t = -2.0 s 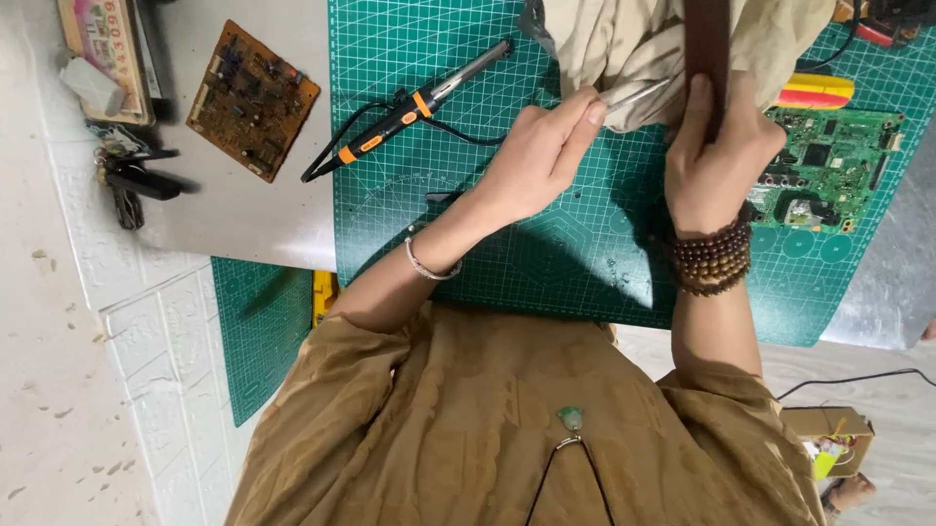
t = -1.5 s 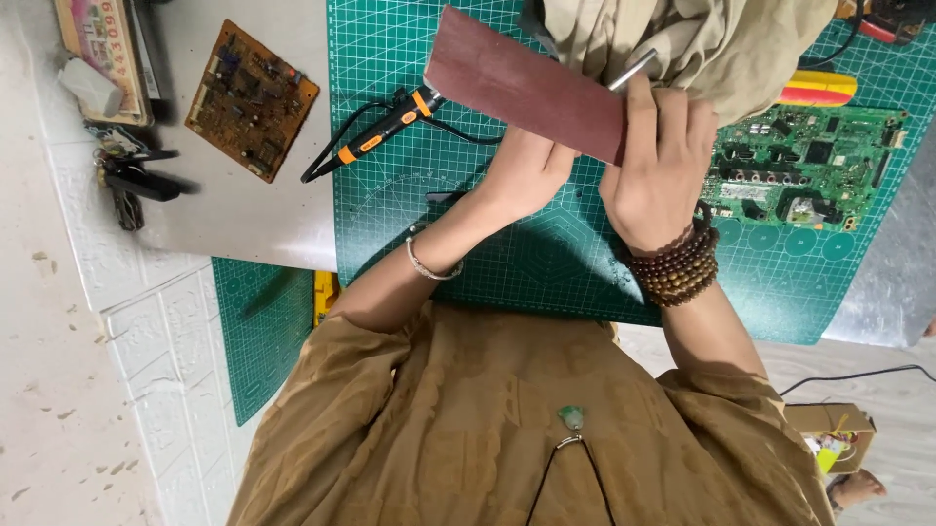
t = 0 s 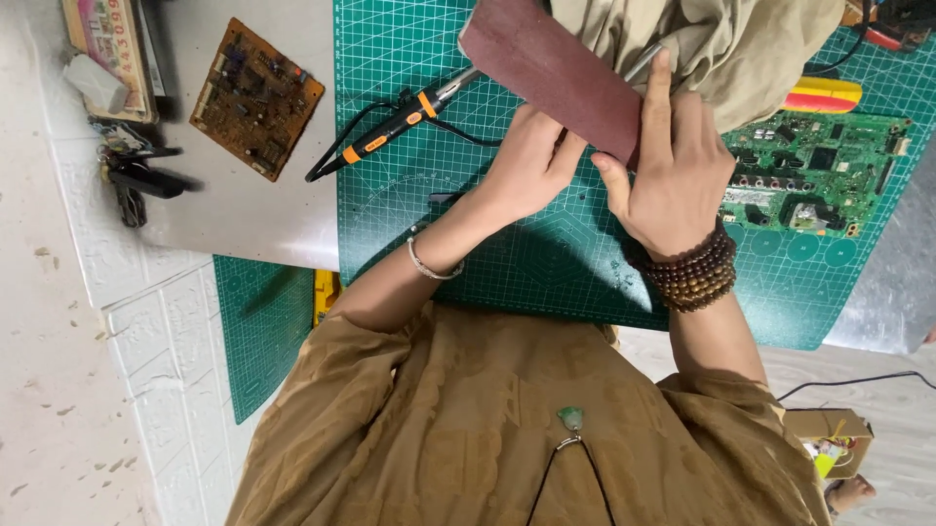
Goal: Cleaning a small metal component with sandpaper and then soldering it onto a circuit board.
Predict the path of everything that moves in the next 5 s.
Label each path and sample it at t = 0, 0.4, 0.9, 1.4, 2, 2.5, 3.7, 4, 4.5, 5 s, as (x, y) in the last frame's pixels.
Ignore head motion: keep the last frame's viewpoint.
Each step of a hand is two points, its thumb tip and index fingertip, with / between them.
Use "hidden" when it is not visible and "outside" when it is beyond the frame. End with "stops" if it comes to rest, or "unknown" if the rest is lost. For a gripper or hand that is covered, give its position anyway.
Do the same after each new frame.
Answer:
maroon sandpaper strip: (556, 76) (585, 61) (568, 66) (560, 62) (561, 64) (570, 59) (609, 50) (627, 45) (576, 58) (638, 51)
small metal soldering tip: (638, 66) (644, 68) (653, 71) (649, 70) (645, 67) (650, 68) (617, 83) (609, 88) (636, 74) (615, 86)
left hand: (591, 116)/(579, 144) (598, 122)/(596, 132) (595, 121)/(597, 132) (581, 115)/(586, 124) (589, 115)/(587, 123) (593, 118)/(589, 128) (597, 108)/(600, 103) (600, 109)/(594, 109) (589, 100)/(583, 104) (599, 102)/(594, 105)
right hand: (598, 154)/(667, 56) (625, 155)/(702, 54) (612, 150)/(682, 52) (602, 146)/(660, 61) (607, 146)/(659, 60) (611, 144)/(661, 61) (626, 133)/(664, 55) (631, 131)/(663, 56) (605, 156)/(631, 82) (640, 133)/(671, 56)

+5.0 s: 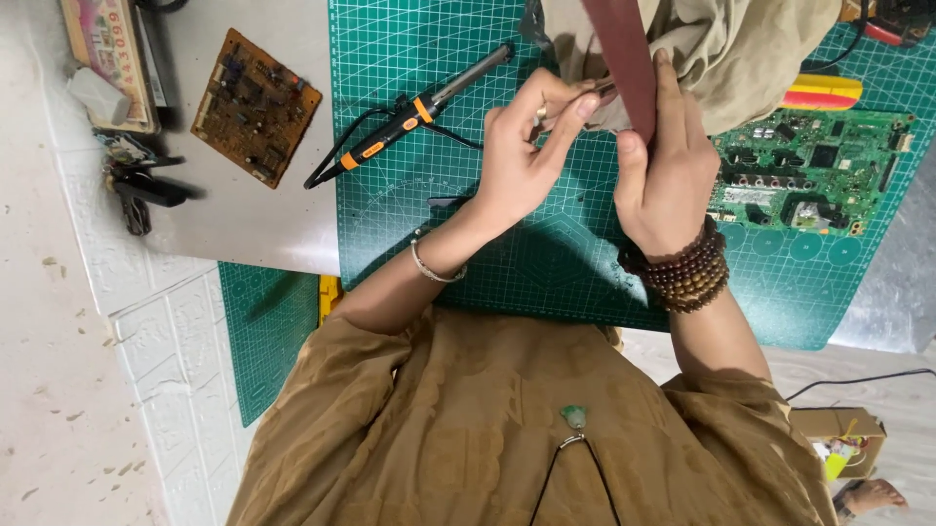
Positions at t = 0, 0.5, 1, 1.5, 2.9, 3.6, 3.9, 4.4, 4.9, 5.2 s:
maroon sandpaper strip: (624, 56) (645, 54) (553, 55) (532, 51) (824, 81) (764, 109) stops
small metal soldering tip: (604, 91) (608, 87) (621, 85) hidden (604, 115) (615, 70) (618, 77) (649, 74) hidden hidden
beige cloth: (699, 48) (699, 48) (699, 48) (699, 48) (699, 48) (653, 76) (634, 87) (642, 76) (645, 80) (643, 70)
left hand: (587, 107)/(584, 109) (589, 106)/(589, 104) (592, 120)/(592, 114) (585, 111)/(579, 116) (573, 98)/(571, 130) (600, 85)/(591, 77) (612, 89)/(605, 83) (623, 87)/(615, 33) (612, 106)/(610, 119) (605, 88)/(609, 77)
right hand: (630, 137)/(660, 59) (648, 130)/(634, 106) (625, 126)/(626, 104) (623, 116)/(630, 90) (798, 66)/(883, 14) (703, 58)/(715, 21) (648, 87)/(657, 73) (639, 82)/(646, 68) (681, 72)/(675, 80) (643, 81)/(643, 73)

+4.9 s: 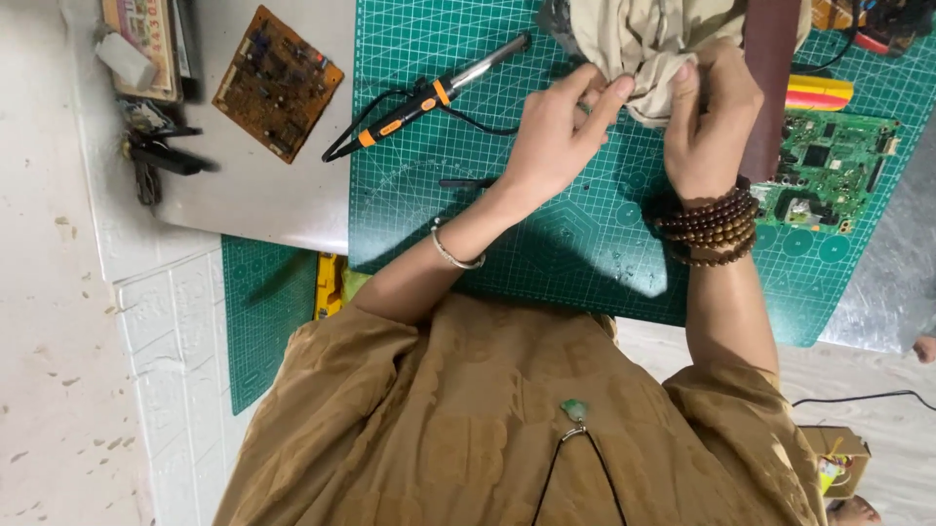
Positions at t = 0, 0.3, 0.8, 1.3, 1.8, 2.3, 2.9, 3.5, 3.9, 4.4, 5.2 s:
beige cloth: (661, 44) (660, 38) (662, 23) (671, 40) (659, 33) (661, 39) (662, 54) (656, 55) (652, 60) (648, 69) (646, 70)
left hand: (621, 94)/(617, 110) (615, 78)/(618, 70) (652, 75)/(646, 45) (637, 75)/(630, 65) (619, 68)/(612, 62) (592, 86)/(634, 62) (603, 72)/(606, 69) (605, 91)/(610, 80) (596, 85)/(602, 74) (579, 70)/(570, 75) (583, 62)/(577, 86)
right hand: (686, 64)/(678, 76) (650, 74)/(650, 68) (650, 82)/(668, 59) (650, 89)/(671, 69) (640, 88)/(646, 72) (641, 87)/(647, 91) (642, 97)/(640, 94) (645, 95)/(646, 87) (669, 80)/(661, 90) (674, 88)/(675, 94) (682, 89)/(680, 89)

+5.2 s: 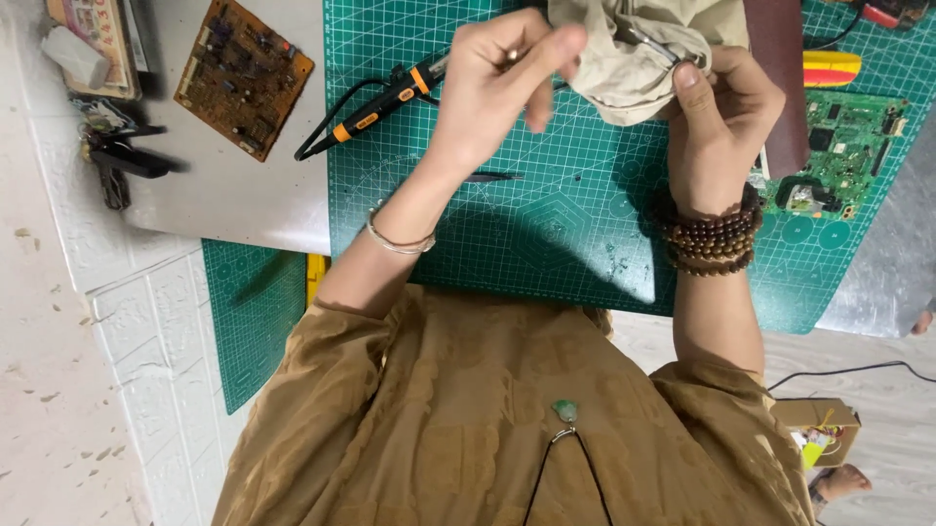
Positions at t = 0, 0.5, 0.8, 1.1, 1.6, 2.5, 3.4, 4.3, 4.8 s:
maroon sandpaper strip: (782, 67) (782, 67) (782, 67) (782, 67) (782, 67) (782, 67) (782, 67) (782, 67) (767, 11)
small metal soldering tip: (657, 47) (638, 81) (635, 73) (568, 78) (458, 87) (530, 159) (614, 149) (633, 56) (633, 56)
beige cloth: (643, 53) (654, 28) (655, 44) (656, 57) (607, 60) (635, 42) stops
black and orange soldering iron: (415, 83) (415, 83) (415, 83) (415, 83) (415, 83) (417, 78) (431, 146) (432, 133) (491, 113)
left hand: (573, 46)/(568, 72) (632, 86)/(632, 73) (625, 84)/(613, 78) (607, 97)/(603, 83) (461, 93)/(448, 81) (457, 109)/(409, 42) (450, 165)/(447, 122) (453, 154)/(457, 109) (505, 134)/(512, 87)
right hand: (683, 70)/(680, 69) (640, 92)/(655, 55) (657, 81)/(688, 42) (882, 89)/(883, 20) (591, 99)/(607, 40) (533, 175)/(543, 176) (613, 159)/(616, 156) (665, 37)/(696, 25) (749, 21)/outside

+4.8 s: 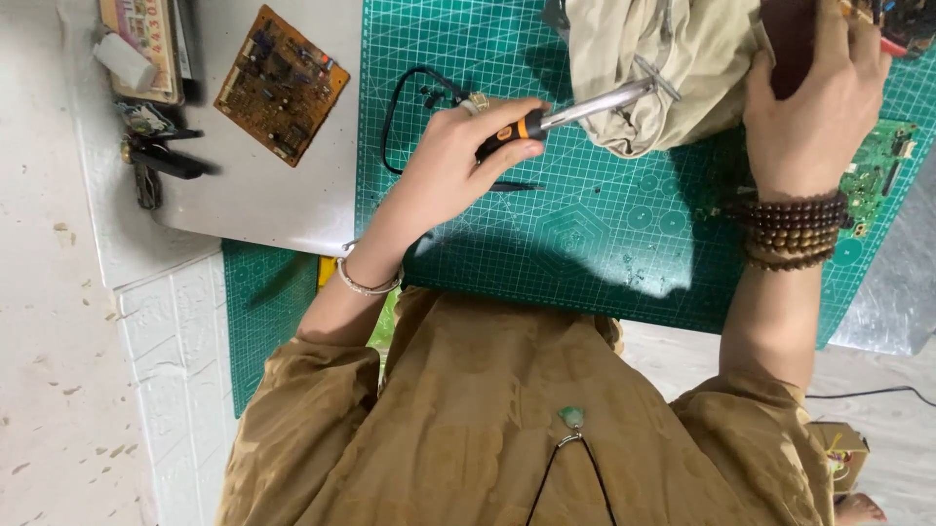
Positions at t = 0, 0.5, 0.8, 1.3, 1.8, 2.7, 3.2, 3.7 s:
maroon sandpaper strip: (790, 41) (833, 47) (719, 66) (738, 82) (752, 69) (738, 87) (731, 80) (730, 54)
black and orange soldering iron: (524, 129) (536, 110) (569, 119) (573, 103) (590, 101) (591, 76) (584, 62) (578, 58)
left hand: (536, 149)/(544, 105) (552, 132)/(557, 93) (582, 140)/(588, 96) (588, 121)/(585, 82) (604, 119)/(606, 85) (605, 88)/(600, 50) (600, 79)/(592, 41) (597, 75)/(584, 34)
right hand: (767, 50)/outside (826, 60)/(835, 26) (727, 90)/(724, 33) (731, 70)/(729, 10) (722, 87)/(705, 33) (733, 67)/(681, 52) (718, 62)/(685, 38) (715, 67)/(693, 15)

